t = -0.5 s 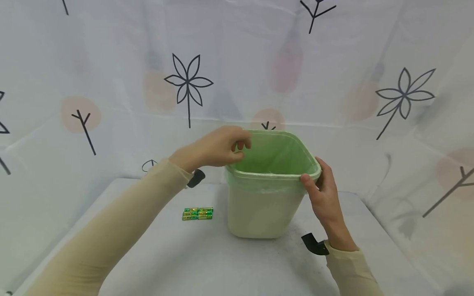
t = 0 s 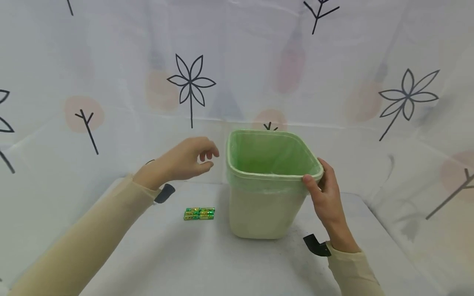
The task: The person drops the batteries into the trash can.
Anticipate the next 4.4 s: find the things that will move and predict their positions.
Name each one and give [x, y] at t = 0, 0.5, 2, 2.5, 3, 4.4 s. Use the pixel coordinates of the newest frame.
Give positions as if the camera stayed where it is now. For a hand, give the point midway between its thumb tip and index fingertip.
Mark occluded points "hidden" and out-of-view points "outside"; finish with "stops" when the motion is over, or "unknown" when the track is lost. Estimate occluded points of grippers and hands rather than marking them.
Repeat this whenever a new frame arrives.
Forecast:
green and gold battery: [191, 218] [191, 218] [193, 217] [193, 222] [193, 224] [203, 175]
left hand: [220, 161] [211, 185] [202, 220] [200, 225] [200, 225] [210, 176]

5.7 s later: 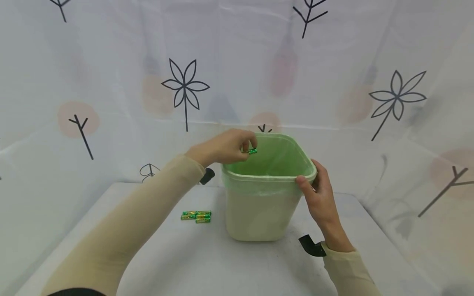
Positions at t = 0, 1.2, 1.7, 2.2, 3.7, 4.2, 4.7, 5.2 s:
left hand: [257, 152] [264, 159] [260, 154] [229, 154] [214, 214] [212, 220] [212, 223] [214, 225]

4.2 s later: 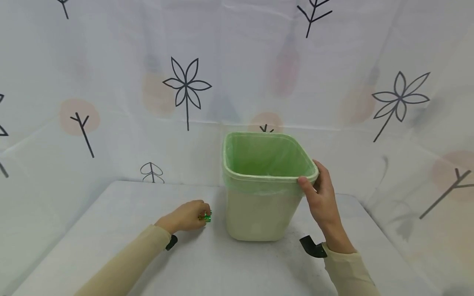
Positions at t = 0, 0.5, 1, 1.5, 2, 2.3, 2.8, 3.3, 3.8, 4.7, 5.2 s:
green and gold battery: [205, 220] [206, 221] [209, 224] [208, 224] [205, 217] [203, 204] [206, 173] [229, 150] [249, 150] [261, 160] [259, 171]
left hand: [213, 221] [213, 225] [214, 226] [214, 227] [211, 220] [209, 206] [210, 174] [233, 152] [253, 151] [266, 160] [267, 161]

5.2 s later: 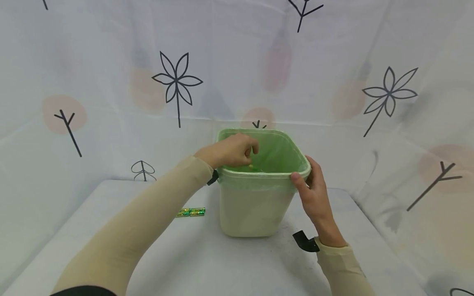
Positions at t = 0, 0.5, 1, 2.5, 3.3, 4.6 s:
left hand: [260, 157] [258, 155] [234, 151] [201, 204] [193, 216] [190, 218]

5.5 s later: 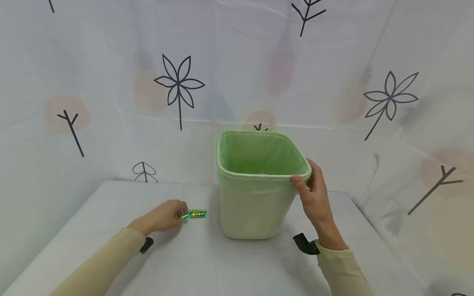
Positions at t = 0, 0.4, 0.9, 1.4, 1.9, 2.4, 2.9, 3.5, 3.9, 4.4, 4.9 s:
green and gold battery: [184, 217] [184, 202] [190, 179] [200, 152] [225, 141] [249, 151] [255, 157] [257, 161] hidden hidden hidden
left hand: [190, 219] [190, 204] [197, 182] [206, 153] [232, 142] [254, 152] [262, 159] [263, 162] [264, 160] [263, 158] [244, 154]

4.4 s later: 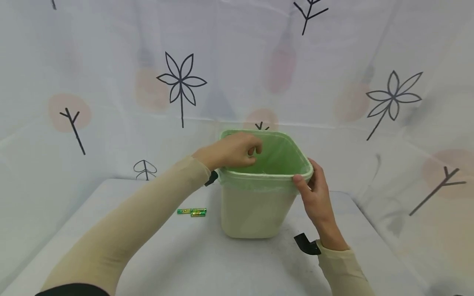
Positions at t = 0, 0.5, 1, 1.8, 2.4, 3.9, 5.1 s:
green and gold battery: [198, 215] [198, 215] [198, 215] [198, 215] [198, 215] [200, 218] [200, 204]
left hand: [264, 156] [245, 151] [221, 153] [210, 185] [209, 204] [206, 219] [206, 205]

